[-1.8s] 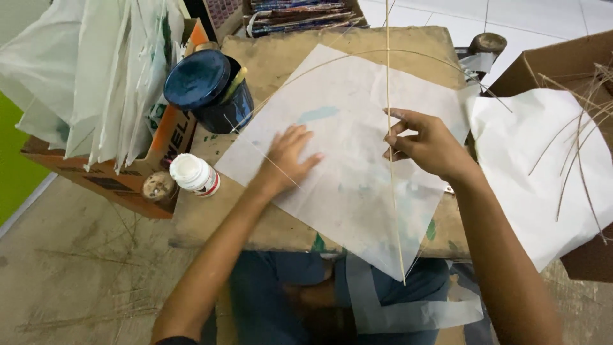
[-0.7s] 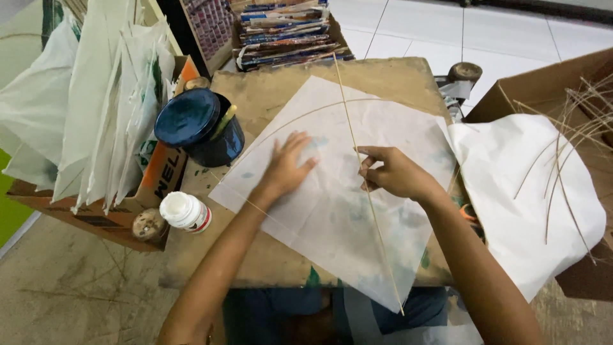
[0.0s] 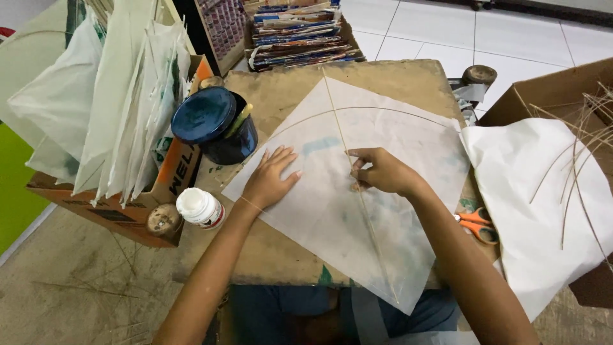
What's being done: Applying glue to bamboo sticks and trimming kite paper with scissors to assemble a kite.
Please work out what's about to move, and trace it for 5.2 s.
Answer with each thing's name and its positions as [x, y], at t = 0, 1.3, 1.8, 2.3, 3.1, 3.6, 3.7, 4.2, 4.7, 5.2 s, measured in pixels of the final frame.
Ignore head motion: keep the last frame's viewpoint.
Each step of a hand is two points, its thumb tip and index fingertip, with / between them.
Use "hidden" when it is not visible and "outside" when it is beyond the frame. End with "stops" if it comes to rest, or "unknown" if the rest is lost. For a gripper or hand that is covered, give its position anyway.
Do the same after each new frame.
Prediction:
bamboo kite frame: [351, 161] [363, 160] [364, 160] [364, 160] [363, 164] [363, 168] [362, 169] [363, 168] [363, 169] [365, 174]
left hand: [301, 174]/[297, 155] [253, 157]/[255, 140] [260, 149]/[262, 146] [268, 158]/[264, 160] [267, 161]/[265, 164] [268, 167]/[265, 169] [268, 168]/[265, 170] [301, 152]/[305, 146] [351, 135]/[350, 124] [353, 134]/[348, 123]
right hand: [356, 176]/[349, 156] [367, 171]/[360, 153] [369, 173]/[362, 155] [368, 175]/[363, 155] [375, 175]/[368, 149] [376, 178]/[364, 150] [374, 178]/[359, 150] [368, 182]/[355, 155] [368, 182]/[357, 156] [377, 206]/[367, 181]

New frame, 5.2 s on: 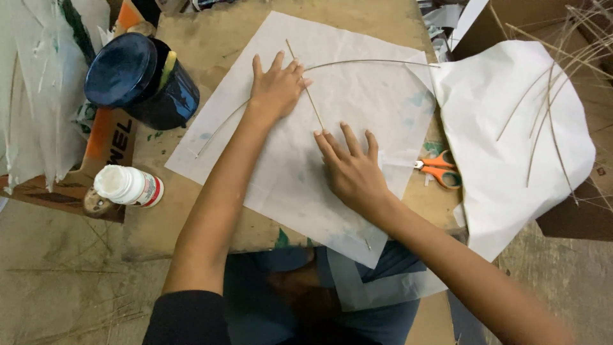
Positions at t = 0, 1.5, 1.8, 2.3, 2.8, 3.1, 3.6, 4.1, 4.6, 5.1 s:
left hand: [307, 79]/[301, 67] [302, 77]/[301, 63] [301, 78]/[302, 64] [303, 124]/[317, 114] [304, 145]/[318, 132] [306, 143]/[318, 133] [322, 185]/[333, 167] [331, 188]/[335, 163] [328, 188]/[335, 164] [321, 183]/[337, 160]
right hand: [333, 160]/[318, 133] [338, 174]/[321, 150] [340, 158]/[320, 137] [322, 135]/[314, 127] [341, 156]/[325, 151] [349, 168]/[327, 159] [345, 180]/[328, 168] [349, 189]/[331, 173] [356, 203]/[343, 178] [363, 207]/[357, 162]

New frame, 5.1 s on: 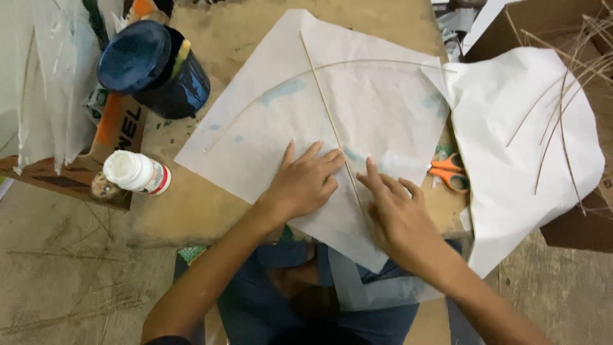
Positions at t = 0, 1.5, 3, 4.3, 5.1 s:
bamboo kite frame: [332, 125] [332, 120] [333, 117] [334, 128] [322, 140]
translucent diamond kite paper: [326, 132] [326, 132] [326, 132] [326, 132] [311, 147]
left hand: [330, 180]/[346, 158] [309, 66]/[309, 52] [295, 68]/[305, 50] [316, 102]/[300, 109] [309, 135]/[301, 106]
right hand: [372, 206]/[369, 160] [313, 92]/[313, 60] [309, 91]/[313, 54] [371, 65]/[383, 31] [455, 63]/[513, 38]

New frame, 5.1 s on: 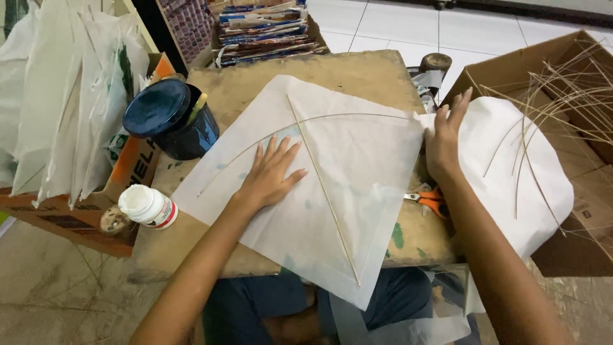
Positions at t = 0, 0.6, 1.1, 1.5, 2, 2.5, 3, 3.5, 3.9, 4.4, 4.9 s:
bamboo kite frame: [318, 174] [318, 175] [317, 174] [318, 173] [316, 173] [316, 173] [316, 173] [316, 173] [337, 168] stops
translucent diamond kite paper: [308, 182] [306, 181] [307, 182] [307, 180] [305, 181] [305, 181] [305, 181] [305, 181] [320, 175] [326, 169] [323, 170]
orange-handled scissors: [424, 198] [424, 198] [424, 198] [424, 198] [418, 211] [412, 205] [421, 200] [490, 205] [403, 208] [397, 181] [443, 175]
thin white paper strip: [391, 193] [391, 193] [391, 193] [391, 193] [391, 193] [404, 183] [420, 171] [440, 156] [333, 139] [355, 127] [481, 102]
left hand: [307, 169]/[299, 146] [343, 167]/[340, 142] [346, 174]/[340, 149] [340, 174]/[341, 147] [362, 206]/[352, 172] [362, 203]/[354, 169] [379, 198]/[368, 171] [377, 197]/[363, 170] [374, 212]/[381, 169] [372, 186]/[372, 172] [360, 188]/[358, 176]
right hand: [428, 108]/[471, 88] [369, 158]/[377, 125] [364, 162]/[370, 132] [423, 191]/[417, 150] [444, 208]/[427, 167] [431, 204]/[416, 167] [415, 203]/[420, 184] [455, 204]/[468, 163] [378, 205]/[397, 145] [396, 177]/[402, 130] [418, 164]/[434, 136]

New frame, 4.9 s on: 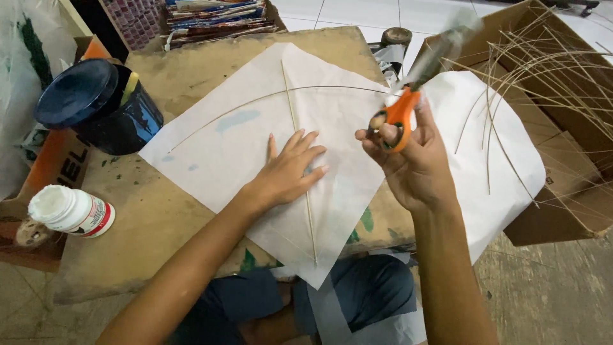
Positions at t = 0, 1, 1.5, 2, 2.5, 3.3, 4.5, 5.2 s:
bamboo kite frame: [299, 144] [298, 146] [292, 145] [292, 145] [292, 145] [292, 145] [302, 144] [310, 133]
translucent diamond kite paper: [285, 151] [286, 154] [280, 153] [280, 153] [280, 153] [280, 153] [293, 152] [302, 141]
orange-handled scissors: [408, 96] [349, 103] [239, 111] [276, 106] [291, 106] [275, 133] [282, 99] [267, 111]
thin white paper strip: [448, 48] [360, 106] [330, 130] [301, 116] [246, 242] [264, 248] hidden hidden
left hand: [327, 167]/[325, 156] [311, 153]/[310, 138] [320, 150]/[325, 125] [267, 144]/[264, 148] [235, 191]/[248, 220] [280, 205]/[279, 203] [276, 153]/[262, 129] [276, 128]/[261, 106]
right hand: [384, 130]/[400, 99] [433, 123]/[355, 103] [425, 133]/[324, 127] [381, 133]/[347, 120] [343, 126]/[344, 100] [294, 150]/[310, 111] [297, 126]/[313, 77] [283, 151]/[303, 98]

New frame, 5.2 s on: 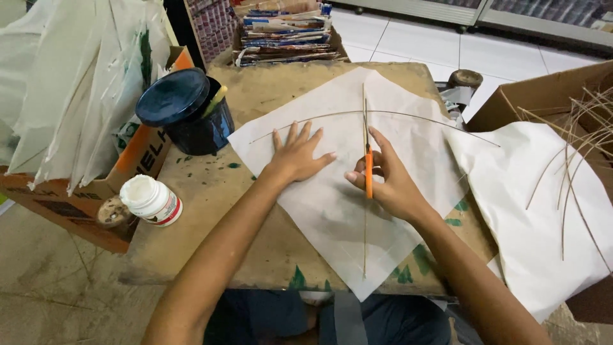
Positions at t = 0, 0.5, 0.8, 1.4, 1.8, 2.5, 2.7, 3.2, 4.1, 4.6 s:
bamboo kite frame: [365, 163] [365, 161] [372, 164] [364, 158] [359, 163] [360, 174] stops
translucent diamond kite paper: [357, 170] [358, 168] [363, 172] [356, 163] [351, 166] [350, 178] stops
orange-handled scissors: [369, 153] [377, 154] [384, 154] [383, 163] [355, 204] [360, 260] [361, 277] [365, 288] [346, 322] [381, 339]
left hand: [335, 154]/[322, 131] [339, 161]/[325, 137] [350, 166]/[335, 141] [319, 171]/[311, 149] [318, 227]/[315, 192] [334, 274]/[331, 240] [332, 310]/[327, 247] [324, 283]/[328, 268] [289, 267]/[295, 252] [280, 228]/[293, 221]
right hand: [345, 180]/[369, 131] [354, 182]/[373, 134] [360, 181]/[378, 134] [394, 167]/[349, 155] [385, 219]/[323, 204] [373, 272]/[333, 256] [378, 292]/[339, 284] [381, 310]/[339, 290] [353, 344]/[329, 343] outside/[355, 344]

